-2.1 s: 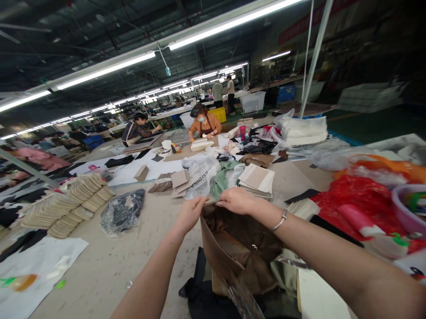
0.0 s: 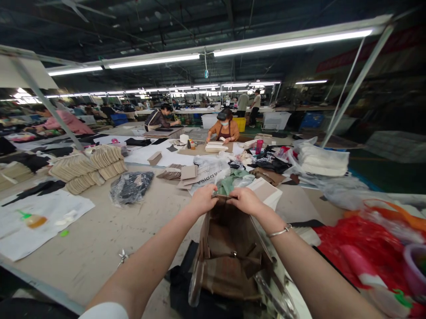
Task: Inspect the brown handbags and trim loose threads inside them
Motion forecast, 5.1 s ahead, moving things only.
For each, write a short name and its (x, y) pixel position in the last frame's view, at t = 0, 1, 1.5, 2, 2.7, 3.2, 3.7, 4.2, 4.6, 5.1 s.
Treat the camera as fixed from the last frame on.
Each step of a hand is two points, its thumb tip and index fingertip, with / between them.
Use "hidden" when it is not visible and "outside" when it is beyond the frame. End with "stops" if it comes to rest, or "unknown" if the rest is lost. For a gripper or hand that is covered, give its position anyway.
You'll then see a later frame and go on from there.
brown handbag with plastic-wrapped handles: (230, 251) (233, 267) (233, 265) (235, 266) stops
left hand: (216, 199)/(218, 193) (217, 210)/(217, 210) (221, 214)/(219, 215) (226, 219)/(224, 221) (228, 220)/(225, 222) (229, 222)/(224, 222) (228, 221)/(223, 223) (227, 219)/(230, 210) (224, 216)/(228, 217) (224, 216)/(226, 218)
right hand: (229, 201)/(230, 202) (226, 229)/(224, 215) (225, 213)/(223, 214) (226, 213)/(226, 217) (228, 213)/(228, 216) (229, 215)/(229, 217) stops

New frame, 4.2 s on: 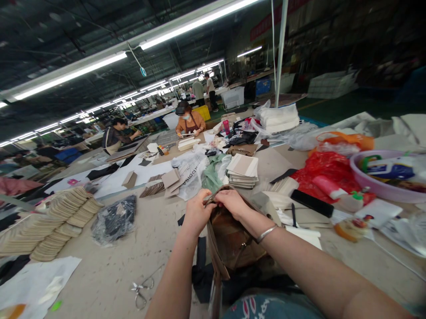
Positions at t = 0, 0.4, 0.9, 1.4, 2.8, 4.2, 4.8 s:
brown handbag with plastic-wrapped handles: (236, 239) (235, 238) (235, 237) (235, 236) (235, 233) (232, 229) (230, 230)
left hand: (214, 204)/(213, 195) (210, 203)/(214, 201) (210, 203)/(213, 203) (205, 200)/(209, 201) (207, 199)/(207, 201) (203, 192)/(203, 195) (198, 198)/(199, 201)
right hand: (216, 199)/(216, 202) (218, 200)/(216, 204) (216, 200)/(214, 203) (218, 198)/(209, 186) (208, 200)/(214, 198) (208, 195)/(214, 191) (206, 193)/(211, 191)

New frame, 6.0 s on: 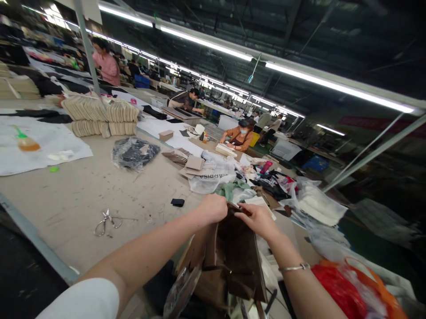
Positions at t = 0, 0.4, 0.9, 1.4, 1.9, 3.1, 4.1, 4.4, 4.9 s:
brown handbag with plastic-wrapped handles: (230, 259) (228, 257) (203, 270) (202, 276) (246, 271) (221, 259) outside outside (224, 290)
left hand: (225, 204)/(221, 207) (223, 209)/(220, 206) (170, 311)/(185, 258) (172, 282)/(174, 282) (216, 220)/(215, 225) (215, 190)/(221, 186) unknown
right hand: (238, 212)/(237, 204) (239, 205)/(243, 215) unknown

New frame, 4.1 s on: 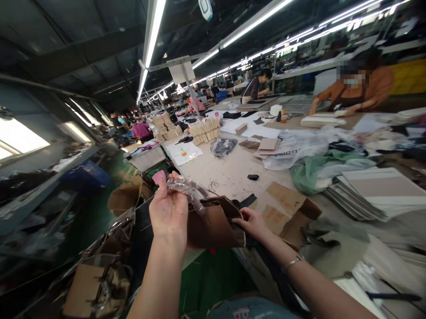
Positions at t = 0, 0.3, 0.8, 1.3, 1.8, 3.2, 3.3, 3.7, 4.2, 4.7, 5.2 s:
brown handbag with plastic-wrapped handles: (213, 223) (218, 226) (268, 204) (269, 200) (270, 196) (274, 199) (276, 199) (277, 199) (276, 201) (278, 202) (284, 206)
left hand: (164, 183)/(166, 178) (151, 198)/(159, 187) (221, 204)/(229, 204) (269, 183)/(278, 169) (275, 175)/(286, 180) (287, 177)/(290, 177) (286, 177)/(289, 177) (287, 178)/(291, 177) (289, 179)/(292, 180) (290, 179)/(293, 182) (290, 182)/(295, 184)
right hand: (235, 219)/(239, 219) (242, 215)/(246, 210) (287, 182)/(291, 176) (282, 180)/(289, 175) (299, 184)/(291, 181) (301, 189)/(301, 173) (304, 191)/(305, 180) (307, 191)/(305, 185) (301, 188)/(303, 185) (305, 184)/(303, 186) (303, 189)/(309, 182)

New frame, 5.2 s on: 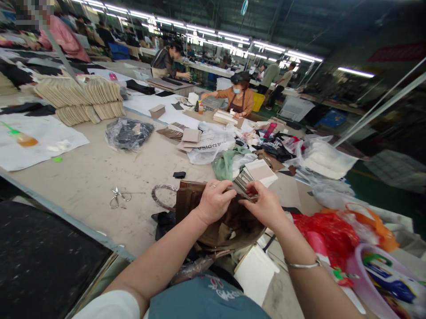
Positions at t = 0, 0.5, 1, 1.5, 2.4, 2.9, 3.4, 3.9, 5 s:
left hand: (231, 194)/(234, 195) (238, 196)/(240, 196) (241, 198)/(242, 197) (241, 198)/(242, 199) (234, 194)/(239, 193) (234, 194)/(236, 195) (236, 194)/(238, 195) (236, 191)/(237, 192) (237, 196)/(241, 192)
right hand: (242, 200)/(245, 191) (251, 202)/(249, 199) (251, 201)/(248, 201) (251, 201)/(248, 205) (249, 199)/(247, 198) (247, 199)/(243, 205) (250, 199)/(245, 201) (251, 197)/(249, 199) (247, 197)/(246, 200)

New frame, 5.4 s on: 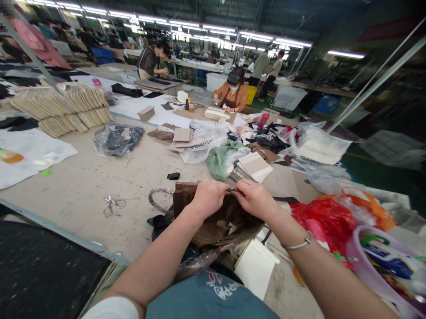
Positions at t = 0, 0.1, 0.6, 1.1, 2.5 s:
brown handbag with plastic-wrapped handles: (225, 222) (227, 223) (226, 226) (226, 223) (214, 220)
left hand: (227, 193)/(230, 191) (228, 193)/(231, 192) (229, 192)/(230, 191) (228, 191)/(230, 190) (169, 184)/(174, 174)

